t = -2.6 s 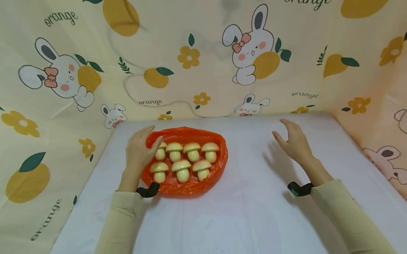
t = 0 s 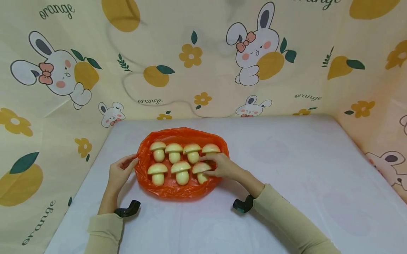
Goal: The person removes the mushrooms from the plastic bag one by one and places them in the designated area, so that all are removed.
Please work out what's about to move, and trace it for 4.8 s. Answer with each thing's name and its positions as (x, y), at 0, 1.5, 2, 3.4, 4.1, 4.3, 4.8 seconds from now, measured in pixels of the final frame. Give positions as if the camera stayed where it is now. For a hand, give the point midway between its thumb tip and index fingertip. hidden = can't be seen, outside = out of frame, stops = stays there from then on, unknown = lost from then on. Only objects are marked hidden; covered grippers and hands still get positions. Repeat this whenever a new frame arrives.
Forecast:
pale yellow toy mushroom: (202, 171) (223, 152) (236, 145) (242, 144) stops
right hand: (205, 167) (229, 146) (243, 140) (248, 138) stops

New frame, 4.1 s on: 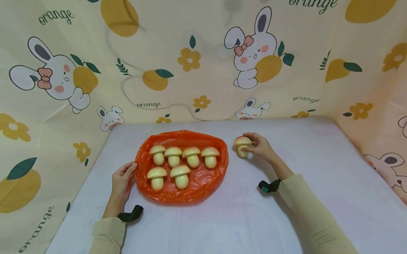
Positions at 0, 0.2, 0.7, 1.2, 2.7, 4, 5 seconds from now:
right hand: (246, 141) (246, 141) (246, 142) (247, 141) (227, 152) (197, 165) (185, 171)

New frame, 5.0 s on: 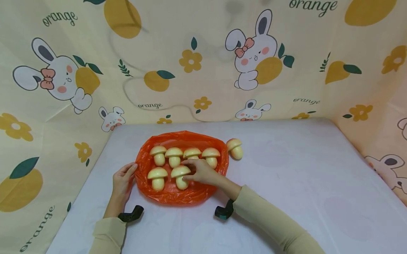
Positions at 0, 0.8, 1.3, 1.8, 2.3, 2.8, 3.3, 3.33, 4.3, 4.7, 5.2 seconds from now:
pale yellow toy mushroom: (181, 176) (183, 175) (186, 173) (191, 172) (196, 170) (204, 169) (211, 167) (212, 167) (229, 161) (235, 157) (244, 152)
right hand: (185, 171) (189, 169) (192, 167) (196, 166) (203, 164) (210, 163) (218, 161) (219, 161) (235, 156) (242, 152) (250, 147)

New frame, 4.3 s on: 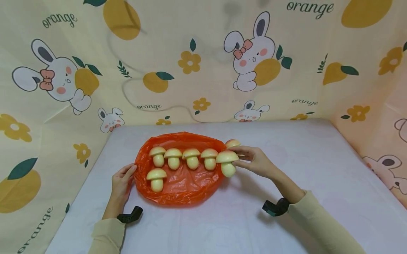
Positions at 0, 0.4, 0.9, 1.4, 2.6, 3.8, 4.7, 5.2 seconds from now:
pale yellow toy mushroom: (228, 162) (234, 158) (243, 152) (247, 148) (251, 144) (251, 147) stops
right hand: (233, 157) (240, 153) (249, 148) (253, 142) (258, 139) stops

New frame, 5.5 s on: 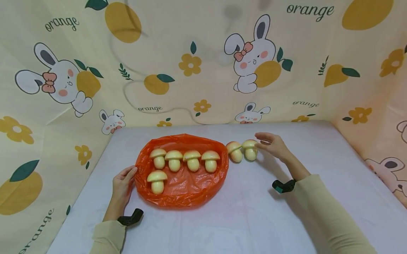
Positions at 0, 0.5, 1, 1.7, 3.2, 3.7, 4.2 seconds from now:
right hand: (259, 139) (251, 138) (243, 142) (237, 144) (240, 144) (231, 149) (220, 154)

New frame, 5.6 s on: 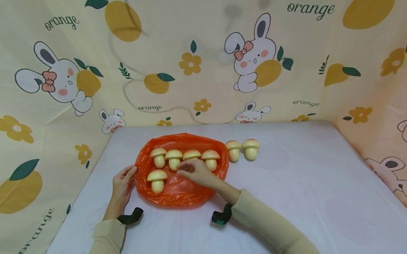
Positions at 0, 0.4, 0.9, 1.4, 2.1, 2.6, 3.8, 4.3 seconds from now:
pale yellow toy mushroom: (157, 180) (157, 180) (157, 180) (157, 180) (157, 181) (159, 179) (164, 179) (169, 179)
right hand: (181, 170) (171, 171) (163, 173) (162, 175) (163, 176) (164, 174) (170, 174) (175, 174)

